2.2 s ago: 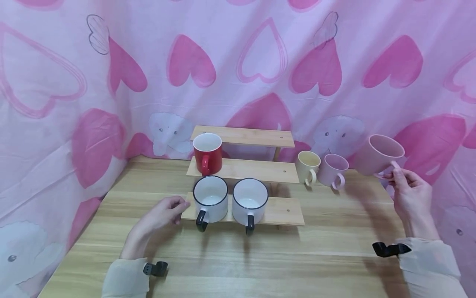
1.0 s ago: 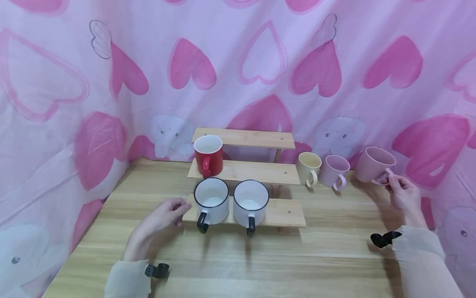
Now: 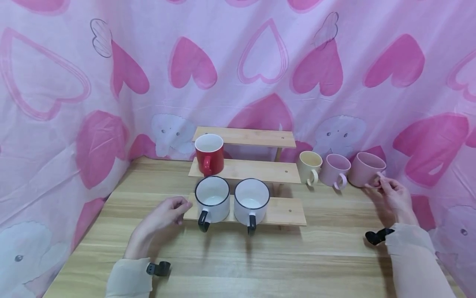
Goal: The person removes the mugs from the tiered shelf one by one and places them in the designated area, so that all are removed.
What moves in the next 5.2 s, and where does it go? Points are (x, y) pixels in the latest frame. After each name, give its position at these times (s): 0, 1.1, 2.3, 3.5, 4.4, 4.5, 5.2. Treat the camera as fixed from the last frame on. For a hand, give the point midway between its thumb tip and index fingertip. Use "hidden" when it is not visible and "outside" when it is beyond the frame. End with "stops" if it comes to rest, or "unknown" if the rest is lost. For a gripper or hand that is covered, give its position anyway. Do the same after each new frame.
right hand: (383, 180) (380, 185) (390, 179) (320, 168) (240, 157) (234, 155) (209, 161)

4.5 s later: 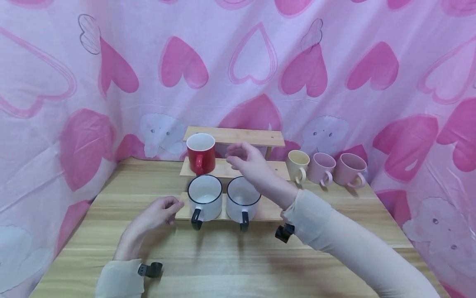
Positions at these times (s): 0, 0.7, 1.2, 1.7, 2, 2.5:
right hand: (227, 154) (202, 160) (195, 165) (202, 159) (206, 157) unknown

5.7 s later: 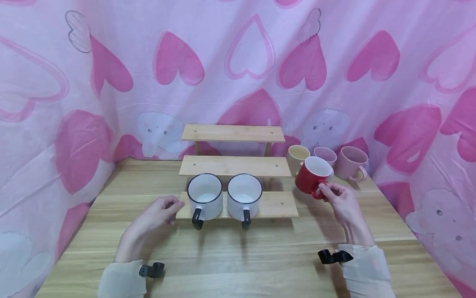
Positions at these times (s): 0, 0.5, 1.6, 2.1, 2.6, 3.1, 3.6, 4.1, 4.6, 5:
red mug: (313, 175) (311, 180) (310, 186) stops
right hand: (319, 188) (317, 191) (315, 198) (314, 199) (315, 199) (332, 188) (329, 187) (303, 190) (263, 210) (251, 218)

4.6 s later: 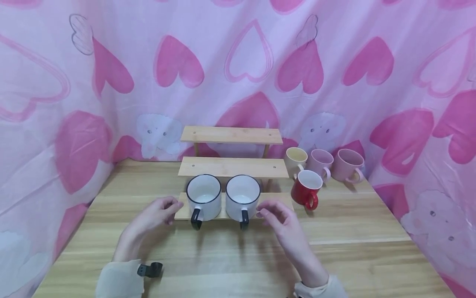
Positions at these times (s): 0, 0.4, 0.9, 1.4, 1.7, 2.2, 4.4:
white mug with black rim and handle: (242, 198) (242, 198) (242, 198) (242, 198) (245, 197) (264, 184) (340, 181)
right hand: (260, 210) (249, 218) (242, 222) (242, 224) (247, 220) (269, 208) (357, 199)

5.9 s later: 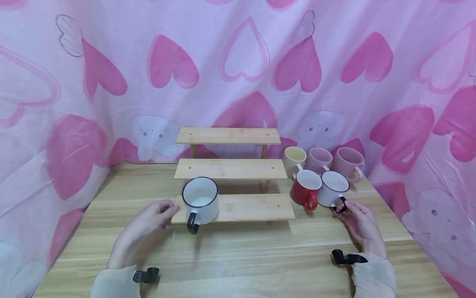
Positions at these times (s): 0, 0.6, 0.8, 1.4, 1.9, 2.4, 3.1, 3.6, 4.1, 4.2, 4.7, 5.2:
right hand: (347, 204) (347, 204) (348, 201) (357, 196) (354, 186) (324, 180) (243, 214) (211, 234) (192, 228) (189, 228) (186, 225) (208, 218)

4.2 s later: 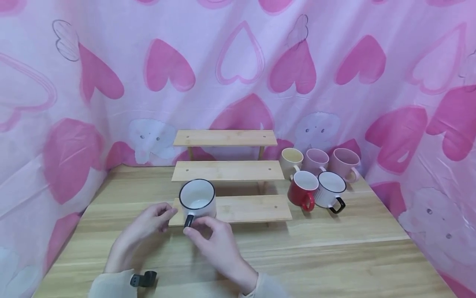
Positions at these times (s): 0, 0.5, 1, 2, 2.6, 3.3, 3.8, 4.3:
white mug with black rim and handle: (198, 202) (198, 201) (203, 198) (259, 175) (314, 166) (384, 160) (387, 170) (380, 181)
right hand: (186, 230) (183, 227) (206, 219) (279, 197) (346, 183) (424, 182) (420, 190) (407, 196)

